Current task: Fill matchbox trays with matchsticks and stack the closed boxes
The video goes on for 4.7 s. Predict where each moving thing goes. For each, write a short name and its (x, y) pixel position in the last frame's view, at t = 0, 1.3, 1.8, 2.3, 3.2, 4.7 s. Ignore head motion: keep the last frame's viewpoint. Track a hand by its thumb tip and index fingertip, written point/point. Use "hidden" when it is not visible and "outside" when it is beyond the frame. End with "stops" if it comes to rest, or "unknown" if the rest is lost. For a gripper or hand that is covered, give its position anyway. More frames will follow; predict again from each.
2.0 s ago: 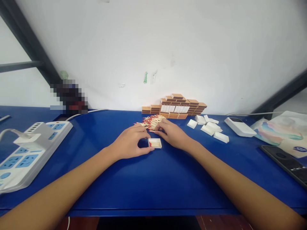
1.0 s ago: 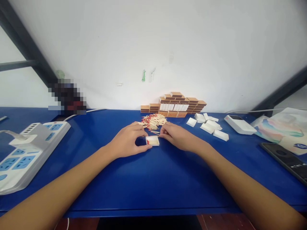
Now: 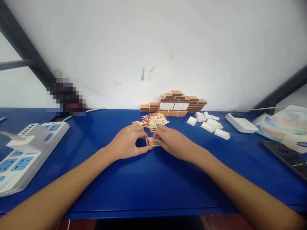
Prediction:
open matchbox tray with matches: (151, 142) (152, 140) (152, 141) (152, 143) (151, 139) (144, 132)
left hand: (152, 147)/(148, 140) (151, 146)/(148, 140) (151, 147)/(147, 140) (151, 148)/(148, 141) (150, 145)/(145, 139) (144, 136)/(139, 131)
right hand: (156, 139)/(156, 141) (158, 131)/(159, 133) (155, 134)/(156, 138) (156, 130)/(157, 132) (157, 133)/(157, 135) (152, 130)/(155, 133)

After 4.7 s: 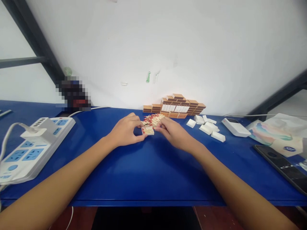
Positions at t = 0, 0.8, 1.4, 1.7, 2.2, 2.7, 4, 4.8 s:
open matchbox tray with matches: (148, 130) (150, 135) (151, 136) (150, 137) (149, 140) (153, 140) (140, 120) (151, 134)
left hand: (147, 135)/(143, 130) (151, 139)/(147, 134) (151, 141)/(148, 136) (152, 142)/(147, 137) (150, 146)/(146, 140) (151, 144)/(147, 138) (138, 123)/(134, 119) (149, 139)/(146, 132)
right hand: (155, 129)/(157, 132) (154, 134)/(155, 136) (155, 134)/(150, 137) (153, 138)/(153, 140) (152, 142)/(153, 145) (155, 136)/(155, 139) (146, 133)/(151, 134) (157, 130)/(158, 132)

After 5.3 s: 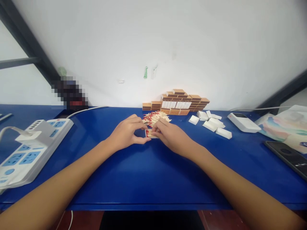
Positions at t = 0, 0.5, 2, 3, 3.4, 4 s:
open matchbox tray with matches: (150, 134) (139, 118) (153, 138) stops
left hand: (150, 138)/(146, 131) (137, 122)/(133, 117) (150, 143)/(147, 137) stops
right hand: (154, 131)/(155, 133) (146, 130)/(148, 131) (155, 125)/(158, 124) (157, 126)/(158, 127) (159, 128)/(160, 128) (157, 130)/(160, 130)

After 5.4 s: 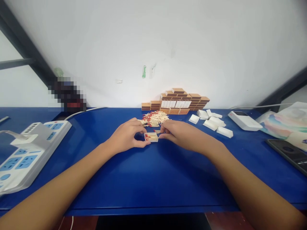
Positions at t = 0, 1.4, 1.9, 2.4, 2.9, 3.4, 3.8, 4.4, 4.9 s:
open matchbox tray with matches: (151, 137) (152, 139) (150, 141) (152, 141) (153, 140) (154, 138) (154, 143) (151, 140) (151, 141)
left hand: (150, 142)/(146, 136) (151, 144)/(147, 138) (151, 144)/(146, 141) (152, 145)/(147, 140) (152, 145)/(148, 139) (151, 143)/(149, 137) (151, 149)/(149, 142) (150, 146)/(146, 139) (151, 146)/(146, 140)
right hand: (161, 136)/(164, 136) (156, 138)/(159, 141) (152, 143)/(153, 145) (151, 139)/(153, 141) (154, 134)/(155, 138) (159, 128)/(161, 130) (162, 130)/(163, 132) (156, 137)/(157, 139) (154, 139)/(155, 141)

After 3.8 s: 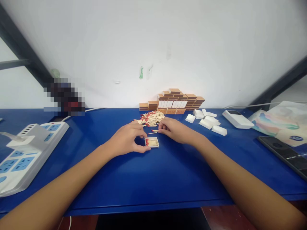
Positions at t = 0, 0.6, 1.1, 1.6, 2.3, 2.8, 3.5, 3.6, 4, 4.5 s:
right hand: (160, 130)/(161, 132) (154, 137)/(155, 139) (152, 138)/(153, 141) (155, 132)/(155, 134) (154, 134)/(154, 137) (153, 137)/(151, 139) (165, 118)/(167, 122) (174, 112)/(176, 115) (187, 116)/(190, 116) (183, 116)/(190, 118)

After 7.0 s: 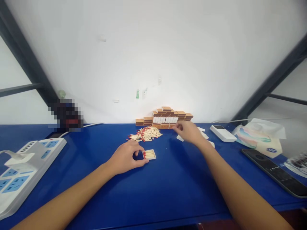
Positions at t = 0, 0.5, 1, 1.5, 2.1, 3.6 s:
open matchbox tray with matches: (149, 155) (145, 150) (144, 150) (145, 149) (142, 141) (144, 143)
brown matchbox sleeve: (189, 115) (189, 115) (189, 115) (195, 116) (192, 110) (153, 139)
left hand: (147, 160)/(144, 154) (144, 154)/(140, 150) (143, 154)/(139, 151) (143, 154)/(139, 151) (140, 146)/(138, 141) (143, 149)/(143, 142)
right hand: (173, 128)/(175, 131) (148, 120)/(143, 121) (152, 114)/(153, 116) (191, 114)/(193, 116) (193, 110)/(193, 117) (156, 136)/(159, 139)

